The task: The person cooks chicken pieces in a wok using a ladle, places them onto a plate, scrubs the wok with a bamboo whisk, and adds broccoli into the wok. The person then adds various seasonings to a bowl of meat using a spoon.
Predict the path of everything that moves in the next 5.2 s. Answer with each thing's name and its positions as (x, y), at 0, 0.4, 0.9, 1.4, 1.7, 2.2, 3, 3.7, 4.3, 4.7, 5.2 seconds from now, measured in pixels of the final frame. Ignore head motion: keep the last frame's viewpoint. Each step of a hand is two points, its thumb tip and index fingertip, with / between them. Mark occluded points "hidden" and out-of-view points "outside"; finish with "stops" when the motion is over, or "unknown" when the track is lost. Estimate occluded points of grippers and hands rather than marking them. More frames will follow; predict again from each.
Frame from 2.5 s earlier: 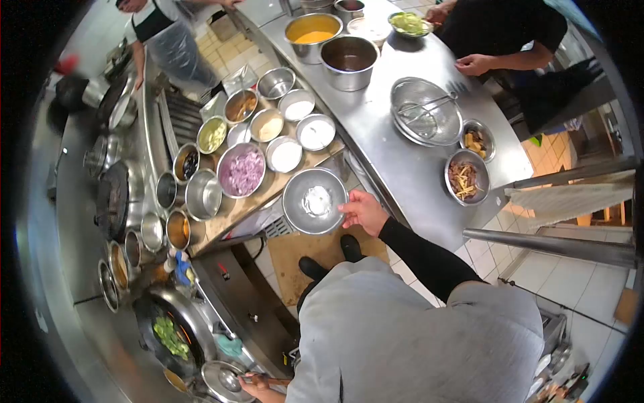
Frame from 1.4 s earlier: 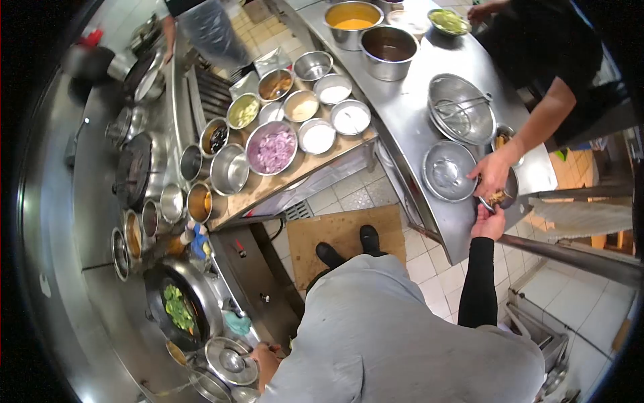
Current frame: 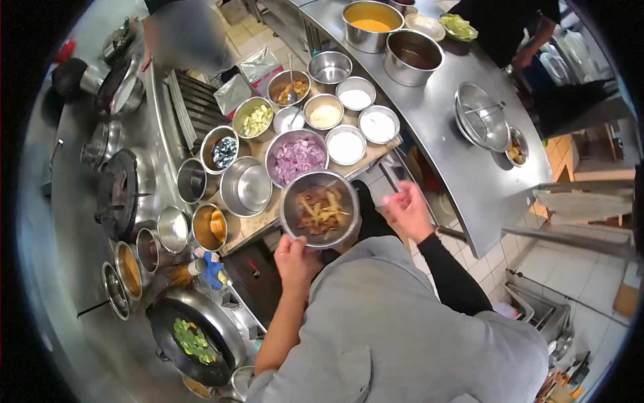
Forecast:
steel bowl of meat and ginger strips: (319, 209) (293, 151) (301, 134) (296, 142) (298, 139) (295, 141) (288, 165) (295, 161) (297, 159) (299, 157) (294, 150)
small metal seasoning spoon: (380, 126) (381, 125) (363, 85) (363, 94) (366, 91) (324, 138) (362, 135) (367, 133) (361, 134) (354, 130) (330, 109)
left hand: (302, 237)/(303, 239) (280, 201)/(281, 201) (286, 186)/(286, 184) (284, 194)/(285, 194) (287, 188)/(286, 187) (292, 181)/(293, 188) (286, 205)/(285, 211) (292, 201)/(291, 207) (294, 199)/(293, 203) (296, 195)/(296, 202) (293, 189)/(292, 197)
right hand: (386, 199)/(395, 189) (387, 128)/(388, 121) (372, 82)/(371, 82) (375, 85)/(371, 88) (388, 85)/(383, 86) (348, 120)/(341, 124) (375, 129)/(372, 129) (382, 127)/(378, 127) (377, 129)/(373, 129) (381, 120)/(374, 121) (350, 112)/(346, 109)

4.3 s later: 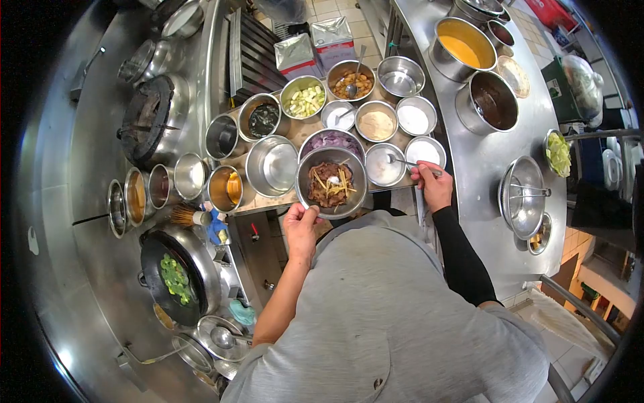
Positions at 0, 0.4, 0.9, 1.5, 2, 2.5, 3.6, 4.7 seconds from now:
steel bowl of meat and ginger strips: (331, 182) (331, 181) (325, 174) (318, 175) (322, 172) (292, 186) (287, 168) (301, 105)
small metal seasoning spoon: (404, 162) (400, 162) (385, 133) (380, 127) (385, 132) (393, 161) stops
left hand: (315, 206)/(312, 211) (318, 204)/(315, 211) (318, 198)/(313, 206) (311, 207)/(308, 214) (313, 199)/(311, 206) (308, 201)/(304, 210) (288, 229)/(286, 233) (302, 180)/(301, 185)
right hand: (422, 166)/(418, 163) (430, 167)/(423, 163) (403, 147)/(400, 140) (392, 126)/(389, 125) (410, 132)/(404, 130) (406, 165)/(403, 161) (356, 52)/(361, 58) (378, 42)/(375, 47)

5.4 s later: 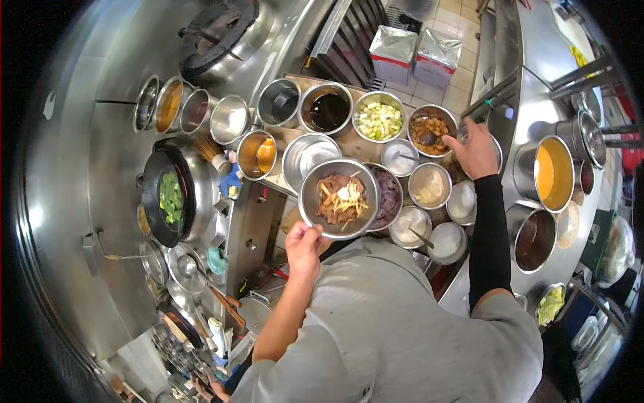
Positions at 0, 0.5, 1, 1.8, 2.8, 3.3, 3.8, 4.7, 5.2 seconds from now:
steel bowl of meat and ginger strips: (339, 198) (307, 223) (289, 224) (296, 213) (374, 330) (439, 369) stops
handful of chopped scallion pieces: hidden hidden (335, 139) (181, 297) outside outside stops
left hand: (318, 226)/(315, 230) (296, 252)/(293, 257) (286, 250)/(283, 257) (285, 230)/(279, 237) (347, 314)/(341, 315) (425, 354)/(425, 344) unknown
right hand: (457, 135)/(467, 125) (368, 117)/(368, 115) (372, 120)/(373, 118) (296, 220)/(290, 214) (381, 356)/(385, 351) outside outside outside outside

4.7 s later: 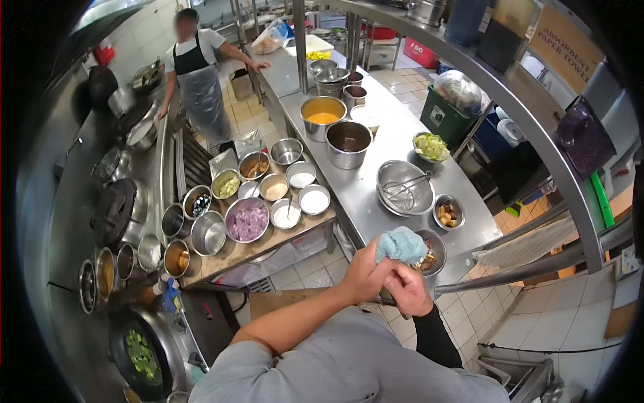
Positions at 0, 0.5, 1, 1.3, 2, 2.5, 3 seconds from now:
light teal towel: (401, 247) (401, 236) (542, 68) hidden hidden hidden hidden
left hand: (396, 261)/(398, 238) (407, 206)/(410, 204) (549, 110)/(520, 60) (511, 122)/(496, 84) (255, 368)/(247, 366) outside outside
right hand: (387, 278)/(379, 277) (389, 281)/(392, 265) (430, 258)/(423, 254) (383, 251)/(376, 253) (287, 322)/(290, 321) (229, 396)/(236, 392) outside

